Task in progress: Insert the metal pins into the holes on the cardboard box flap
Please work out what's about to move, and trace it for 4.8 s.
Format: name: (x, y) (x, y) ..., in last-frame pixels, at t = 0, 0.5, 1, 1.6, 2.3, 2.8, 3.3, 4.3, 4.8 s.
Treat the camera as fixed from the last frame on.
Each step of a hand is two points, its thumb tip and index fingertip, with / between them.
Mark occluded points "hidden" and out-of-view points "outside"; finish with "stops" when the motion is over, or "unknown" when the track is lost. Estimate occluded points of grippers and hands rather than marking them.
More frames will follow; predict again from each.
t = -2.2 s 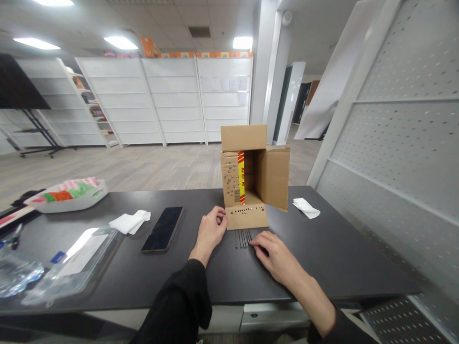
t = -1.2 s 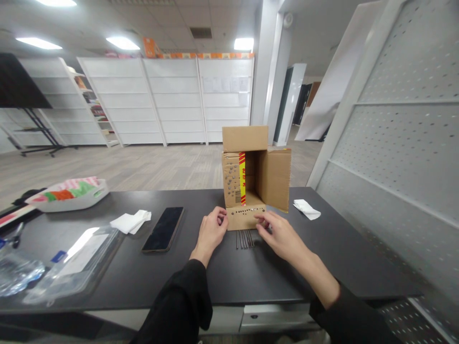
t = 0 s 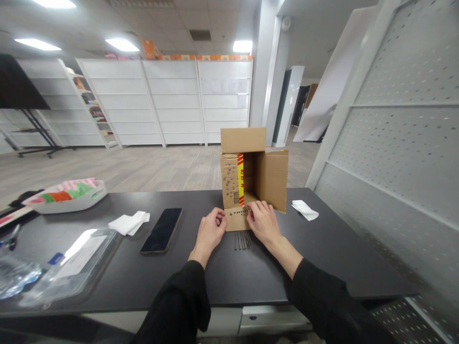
thin dark metal pin: hidden hidden hidden (248, 210) (248, 210) (248, 211) (253, 211) (253, 241) (253, 241)
right hand: (252, 212)/(246, 208) (252, 212)/(247, 208) (252, 211)/(246, 208) (252, 211)/(247, 210) (251, 212)/(247, 209) (251, 213)/(248, 213) (256, 210)/(253, 209) (260, 248)/(259, 256) (258, 246)/(254, 251)

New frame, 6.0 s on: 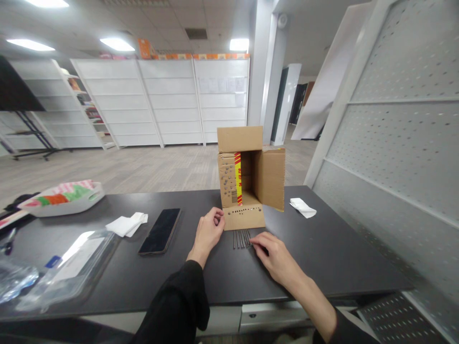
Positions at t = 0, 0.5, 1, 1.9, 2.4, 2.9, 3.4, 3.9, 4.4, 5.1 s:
thin dark metal pin: hidden hidden hidden (248, 209) (248, 209) (247, 209) (250, 210) (251, 210) (255, 209) (254, 237)
right hand: (256, 245)/(247, 244) (257, 245)/(249, 243) (258, 219)/(253, 216) (253, 211)/(249, 208) (253, 209)/(248, 207) (251, 210)/(248, 207) (253, 210)/(251, 208) (253, 209)/(251, 207) (255, 207)/(253, 207) (260, 243)/(256, 246)

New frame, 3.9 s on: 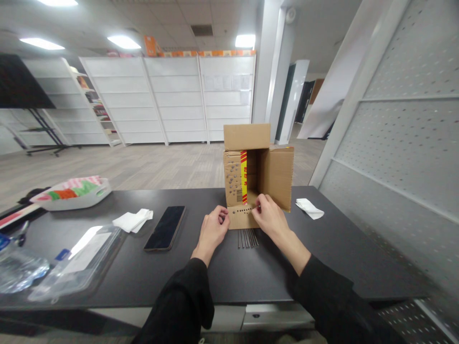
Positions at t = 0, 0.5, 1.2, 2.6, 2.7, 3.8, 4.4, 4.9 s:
thin dark metal pin: (256, 209) (261, 208) (259, 237) (258, 238) (257, 238) hidden hidden hidden
right hand: (258, 208)/(256, 207) (261, 206)/(259, 206) (265, 243)/(261, 247) (264, 245)/(255, 245) (262, 243)/(253, 242) (242, 249)/(235, 235) (241, 247)/(235, 238) (238, 237)/(235, 238)

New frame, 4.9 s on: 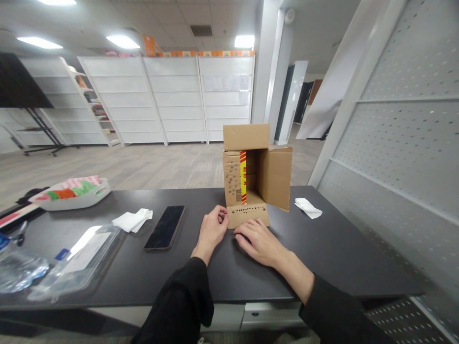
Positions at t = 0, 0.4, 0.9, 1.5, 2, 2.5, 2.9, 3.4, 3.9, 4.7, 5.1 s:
thin dark metal pin: (236, 236) (239, 221) (239, 207) (237, 209) stops
right hand: (237, 237)/(235, 238) (240, 219)/(237, 225) (243, 205)/(237, 206) (240, 207)/(235, 208) (238, 210)/(236, 212) (237, 212)/(236, 213) (238, 211)/(237, 213) (242, 215)/(241, 216) (245, 247)/(240, 235) stops

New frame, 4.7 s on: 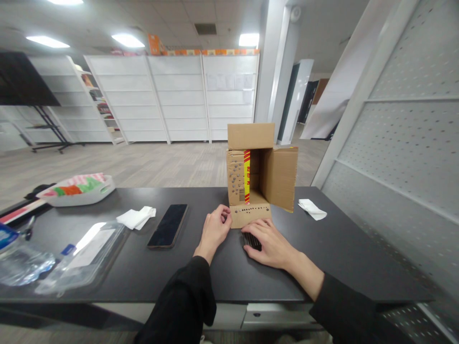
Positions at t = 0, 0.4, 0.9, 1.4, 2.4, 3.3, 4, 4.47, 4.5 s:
thin dark metal pin: (245, 239) (245, 239) (243, 233) (248, 206) (244, 209) stops
right hand: (248, 248)/(242, 235) (246, 247)/(242, 237) (245, 235)/(241, 236) (250, 206)/(245, 209) (244, 210)/(242, 212) (246, 225)/(244, 224) (250, 250)/(244, 238) stops

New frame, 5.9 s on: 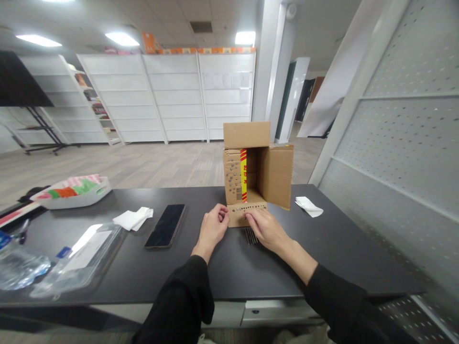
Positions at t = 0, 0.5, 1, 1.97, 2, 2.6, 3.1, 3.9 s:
right hand: (248, 216)/(243, 219) (245, 209)/(240, 209) (244, 210)/(240, 210) (243, 210)/(239, 211) (243, 210)/(239, 211) (242, 210)/(241, 210) (243, 210)/(240, 211) (247, 239)/(244, 234)

